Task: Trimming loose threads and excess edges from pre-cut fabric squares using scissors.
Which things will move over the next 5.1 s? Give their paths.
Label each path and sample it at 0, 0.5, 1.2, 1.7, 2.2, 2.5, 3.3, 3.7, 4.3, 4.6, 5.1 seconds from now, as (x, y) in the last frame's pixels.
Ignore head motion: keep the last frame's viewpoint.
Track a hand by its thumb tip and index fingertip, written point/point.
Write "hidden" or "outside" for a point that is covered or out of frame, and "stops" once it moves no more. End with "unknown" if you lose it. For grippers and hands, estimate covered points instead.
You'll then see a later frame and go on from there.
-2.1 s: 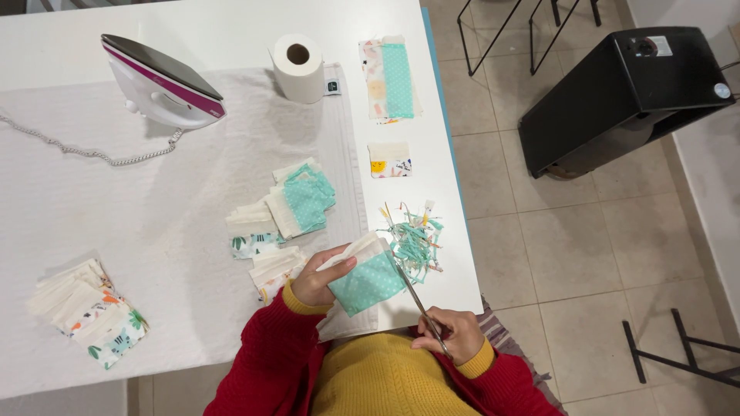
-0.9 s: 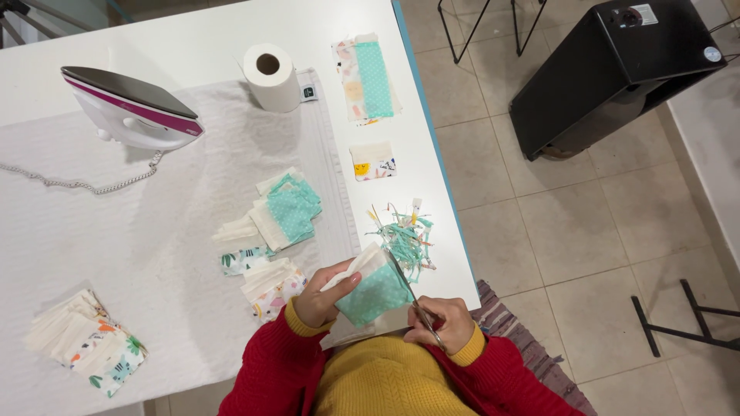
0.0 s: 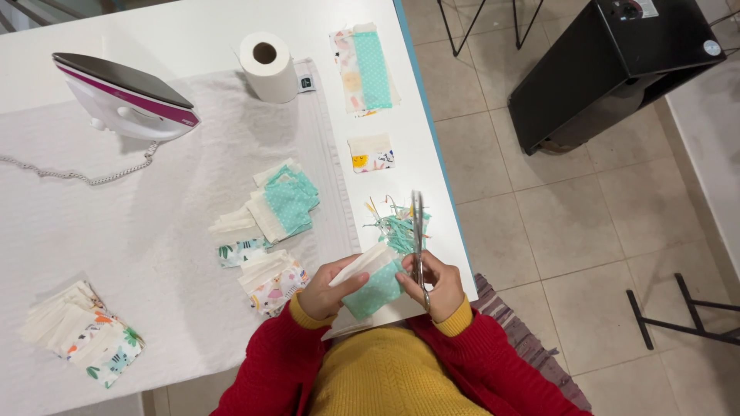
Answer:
metal scissors: (419, 257) (417, 270) (437, 288) (442, 289) (439, 288) (436, 286) (415, 262) (422, 290) (412, 303) (412, 302) (411, 292)
teal polka-dot and cream fabric square: (370, 281) (378, 289) (386, 298) (388, 296) (392, 297) (394, 298) (374, 270) (357, 255) (357, 251) stops
left hand: (363, 276)/(380, 261) (377, 277)/(381, 276) (379, 278)/(386, 280) (384, 276)/(390, 281) (391, 278)/(393, 285) (394, 280)/(396, 286) (355, 259)/(372, 255) (343, 254)/(358, 252) (352, 275)/(349, 245) (343, 249)/(359, 247) (359, 271)/(355, 246)
right hand: (398, 281)/(402, 271) (410, 305)/(418, 277) (438, 304)/(449, 279) (445, 307)/(457, 287) (438, 316)/(448, 289) (435, 313)/(445, 289) (401, 294)/(403, 286) (407, 316)/(410, 306) (397, 333)/(404, 318) (397, 335)/(406, 318) (396, 327)/(412, 322)

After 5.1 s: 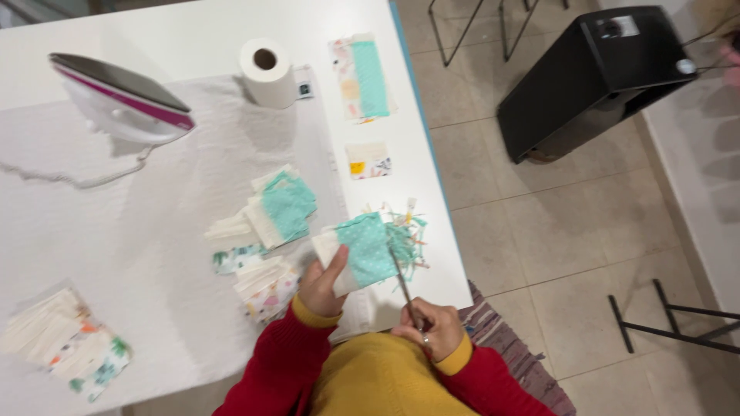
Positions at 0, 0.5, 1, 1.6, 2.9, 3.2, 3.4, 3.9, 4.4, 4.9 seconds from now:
left hand: (355, 275)/(352, 249) (349, 260)/(350, 236) (355, 264)/(354, 236) (355, 262)/(355, 235) (353, 261)/(352, 236) stops

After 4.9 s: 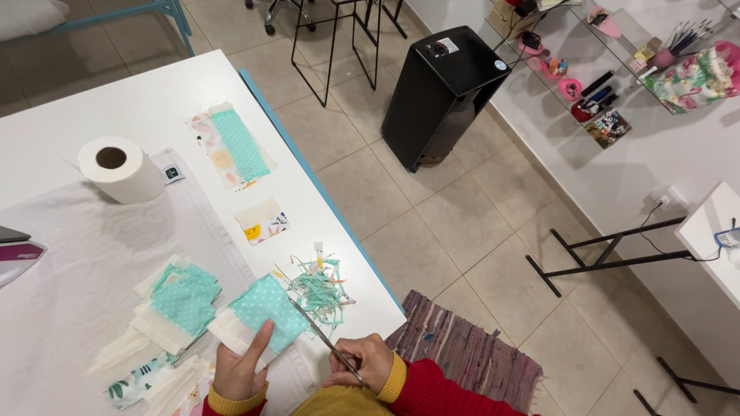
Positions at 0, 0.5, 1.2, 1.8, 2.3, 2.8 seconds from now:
metal scissors: (330, 344) (330, 344) (335, 340) (337, 338) (339, 335) (338, 332)
teal polka-dot and cream fabric square: (260, 320) (261, 320) (266, 319) (277, 325) (287, 331) (289, 332)
left hand: (268, 328)/(266, 307) (267, 328)/(266, 306) (277, 327)/(280, 309) (288, 330)/(289, 318) (295, 337)/(299, 324) (299, 336)/(304, 323)

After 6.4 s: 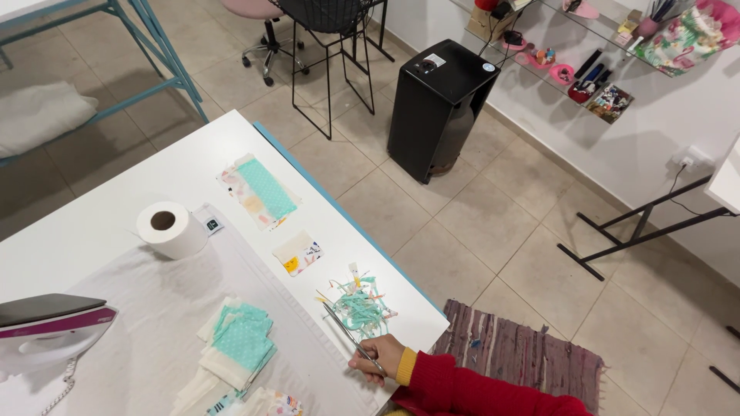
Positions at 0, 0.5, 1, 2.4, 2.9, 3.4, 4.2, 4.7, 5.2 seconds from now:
metal scissors: (354, 341) (353, 340) (355, 329) (362, 321) (359, 322) (370, 313) (377, 301) (381, 298) (379, 363)
pink, yellow and orange print fabric square: hidden hidden (303, 394) (335, 382) (334, 382) (335, 368) (330, 348) (324, 361) (322, 357)
right hand: (351, 361)/(359, 370) (350, 361)/(359, 368) (346, 372)/(353, 348) (349, 366)/(365, 345) (347, 367)/(364, 347) (354, 358)/(371, 338) (352, 340)/(370, 324) (360, 340)/(373, 327) (383, 412)/(378, 378)

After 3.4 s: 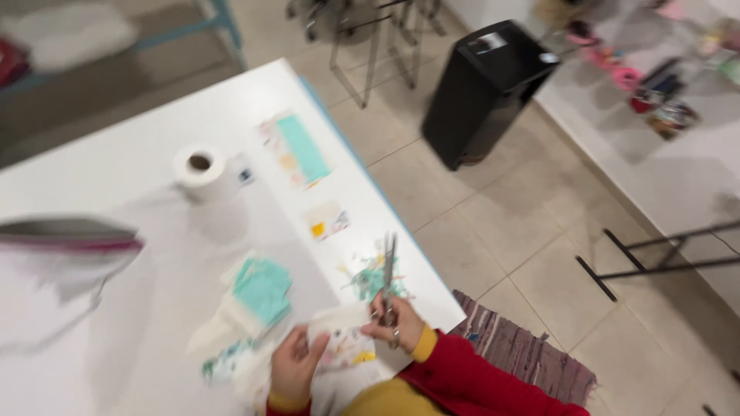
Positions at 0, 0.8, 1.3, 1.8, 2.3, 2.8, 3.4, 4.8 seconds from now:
metal scissors: (387, 291) (399, 282) (403, 280) (391, 342) (393, 340) (398, 342) (394, 331) (390, 345)
pink, yellow and orange print fabric square: (343, 337) (337, 321) (330, 332) (330, 327) (335, 328) (342, 329) (347, 327) (324, 315)
left hand: (325, 340)/(324, 329) (313, 336)/(345, 309) (325, 337)/(329, 315) (328, 328)/(336, 314) (333, 329)/(340, 319) (340, 328)/(347, 314) (345, 328)/(354, 319) (322, 321)/(330, 307)
right hand: (364, 332)/(384, 316) (367, 315)/(388, 303) (376, 316)/(391, 306) (390, 389)/(386, 355) (387, 381)/(400, 364) (393, 385)/(401, 366) (387, 364)/(400, 358) (382, 385)/(382, 359)

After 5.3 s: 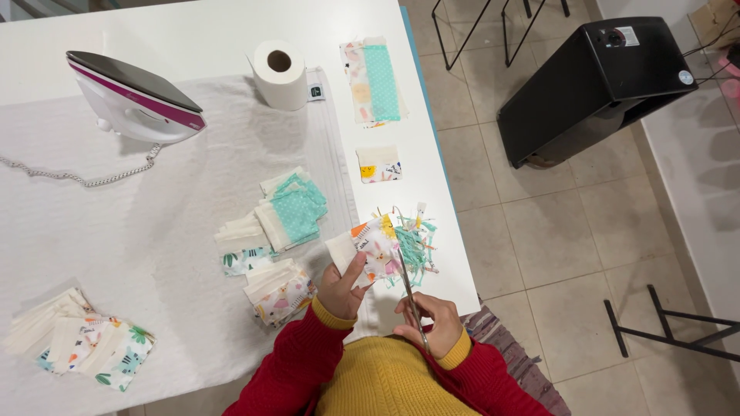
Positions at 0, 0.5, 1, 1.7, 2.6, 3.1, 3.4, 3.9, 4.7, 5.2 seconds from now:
metal scissors: (412, 302) (416, 299) (415, 293) (419, 285) (434, 264) (432, 260) (420, 257) (404, 245) (427, 256) (414, 306)
pink, yellow and orange print fabric square: (365, 251) (368, 251) (376, 261) (386, 266) (288, 213) stops
green leaf print and cream fabric square: (118, 355) (118, 355) (118, 355) (118, 355) (118, 355) (119, 331) (147, 314) (353, 291) (359, 263) (367, 241)
left hand: (358, 256)/(369, 247) (359, 256)/(372, 248) (368, 265)/(379, 262) (379, 270)/(388, 275) (192, 247)/(177, 236) (136, 325)/(109, 322) (163, 302)/(151, 305) (348, 276)/(348, 261) (344, 271)/(342, 243) (357, 266)/(351, 235)
right hand: (393, 330)/(401, 313) (401, 332)/(415, 328) (396, 323)/(407, 313) (401, 313)/(413, 312) (422, 281)/(423, 288) (422, 278)/(422, 285) (408, 285)/(410, 282) (369, 273)/(393, 263) (401, 275)/(416, 272) (399, 347)/(402, 318)

